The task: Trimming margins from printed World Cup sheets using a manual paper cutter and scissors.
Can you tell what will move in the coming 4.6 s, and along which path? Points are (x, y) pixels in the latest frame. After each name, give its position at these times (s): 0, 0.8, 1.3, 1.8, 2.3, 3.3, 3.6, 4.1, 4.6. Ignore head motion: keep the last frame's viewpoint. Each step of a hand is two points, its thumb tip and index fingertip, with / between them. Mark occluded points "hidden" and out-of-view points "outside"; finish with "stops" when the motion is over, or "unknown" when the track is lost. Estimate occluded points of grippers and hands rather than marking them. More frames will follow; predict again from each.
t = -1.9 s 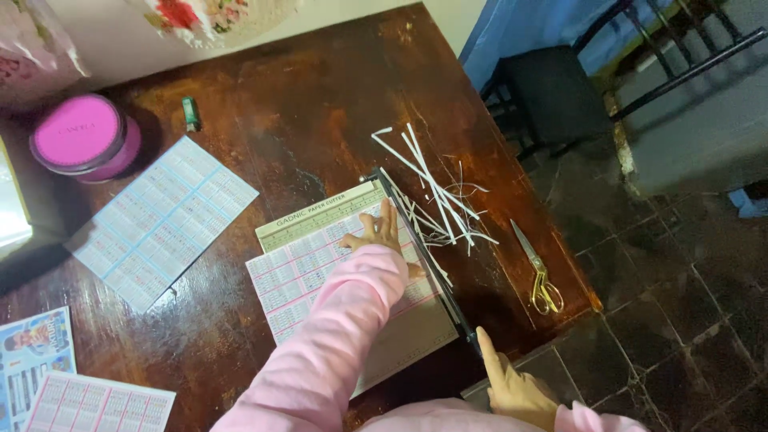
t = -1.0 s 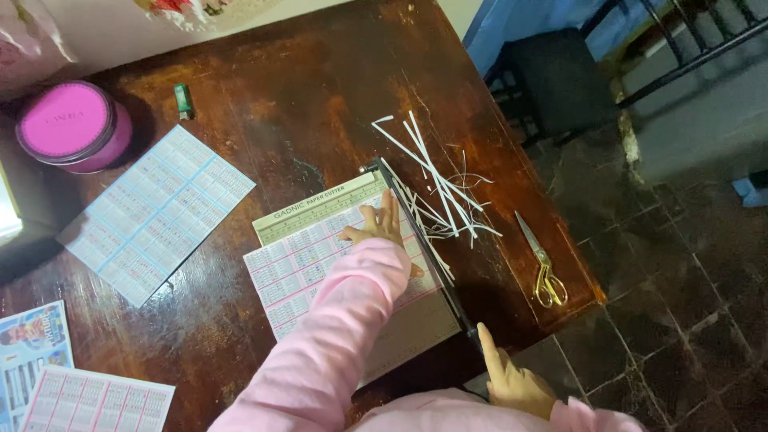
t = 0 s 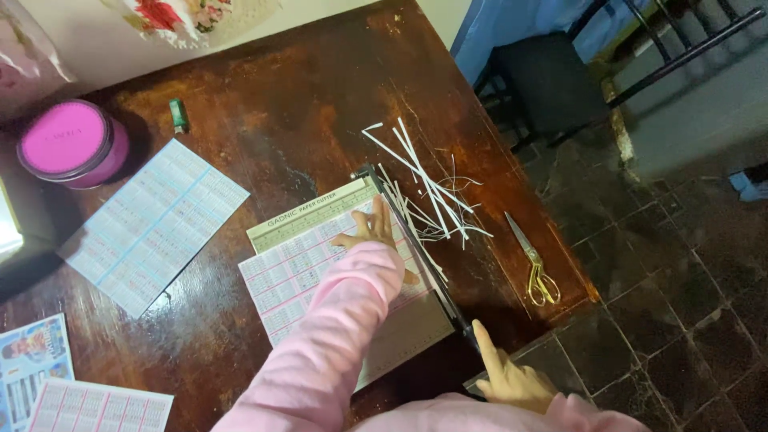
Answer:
paper cutter blade arm with black handle: (437, 277) (433, 272) (429, 274) (433, 280) (434, 276) (433, 279) (433, 280) (436, 296) (389, 41)
left hand: (417, 288)/(381, 208) (411, 275)/(384, 199) (417, 284)/(382, 202) (420, 282)/(382, 206) (422, 276)/(387, 202) (421, 280)/(387, 205) (383, 262)/(385, 205) (415, 287)/(380, 211) (274, 314)/(211, 289)
right hand: (481, 387)/(481, 321) (473, 379)/(479, 321) (468, 375)/(471, 326) (474, 372)/(484, 310) (466, 362)/(484, 345) (466, 361)/(484, 343) (464, 361)/(482, 344) (496, 408)/(503, 367) outside

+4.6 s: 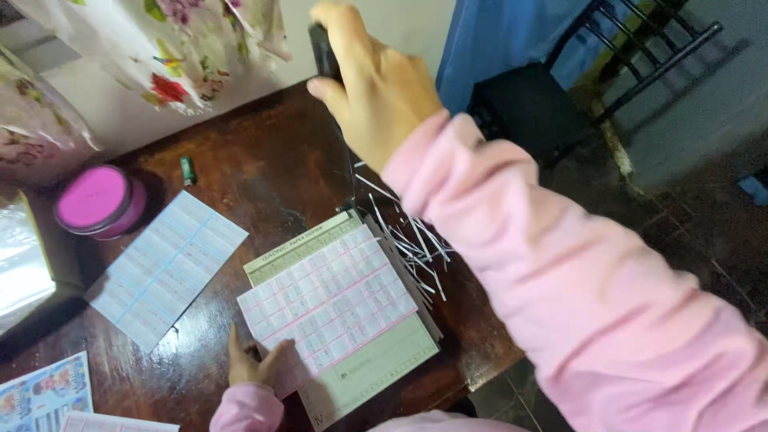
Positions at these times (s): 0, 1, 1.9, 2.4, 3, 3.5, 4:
pink World Cup sheet: (326, 310) (324, 308) (303, 311) (302, 315) (297, 305) (302, 318) (301, 316)
gold-handled scissors: (517, 279) (517, 279) (512, 285) (535, 328) (498, 373) (493, 351) (492, 352)
paper cutter blade arm with black handle: (341, 120) (347, 135) stops
left hand: (286, 347)/(231, 324) (263, 369)/(260, 347) (244, 380)/(232, 359) (244, 387)/(233, 366) (242, 384)/(225, 364) (241, 393)/(225, 373) (242, 391)/(227, 371)
right hand: (311, 87)/(321, 23) (441, 253)/(426, 254) (512, 318)/(522, 308) (560, 358)/(556, 352) (542, 431)/(524, 414) (527, 417)/(522, 404) (528, 416)/(520, 405)

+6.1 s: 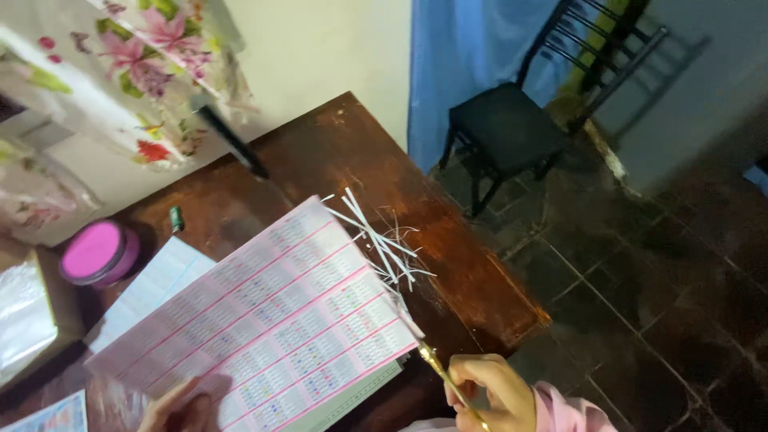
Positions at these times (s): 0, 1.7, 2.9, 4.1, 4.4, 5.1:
pink World Cup sheet: (266, 329) hidden (296, 335) (295, 353) (296, 345) (292, 350)
gold-handled scissors: (428, 353) (432, 346) (424, 330) hidden hidden hidden
right hand: (457, 420)/(449, 379) (437, 397)/(459, 385) (428, 377)/(456, 364) (389, 308)/(390, 305) (392, 320)/(392, 316) (411, 320)/(402, 314)

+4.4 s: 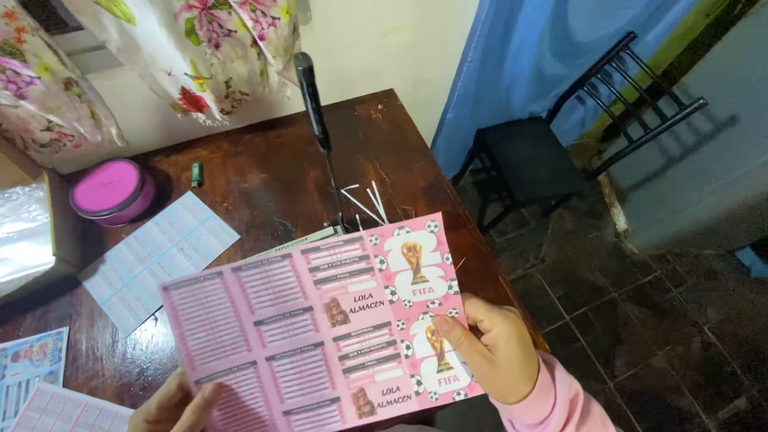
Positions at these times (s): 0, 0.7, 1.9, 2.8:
pink World Cup sheet: (324, 330) (320, 334) (379, 320) (362, 314)
left hand: (213, 385)/(217, 368) (206, 383)/(213, 370) (237, 389)/(243, 396) (233, 371)/(233, 358)
right hand: (437, 321)/(433, 317) (453, 324)/(440, 317) (485, 308)/(476, 292) (466, 312)/(458, 301)

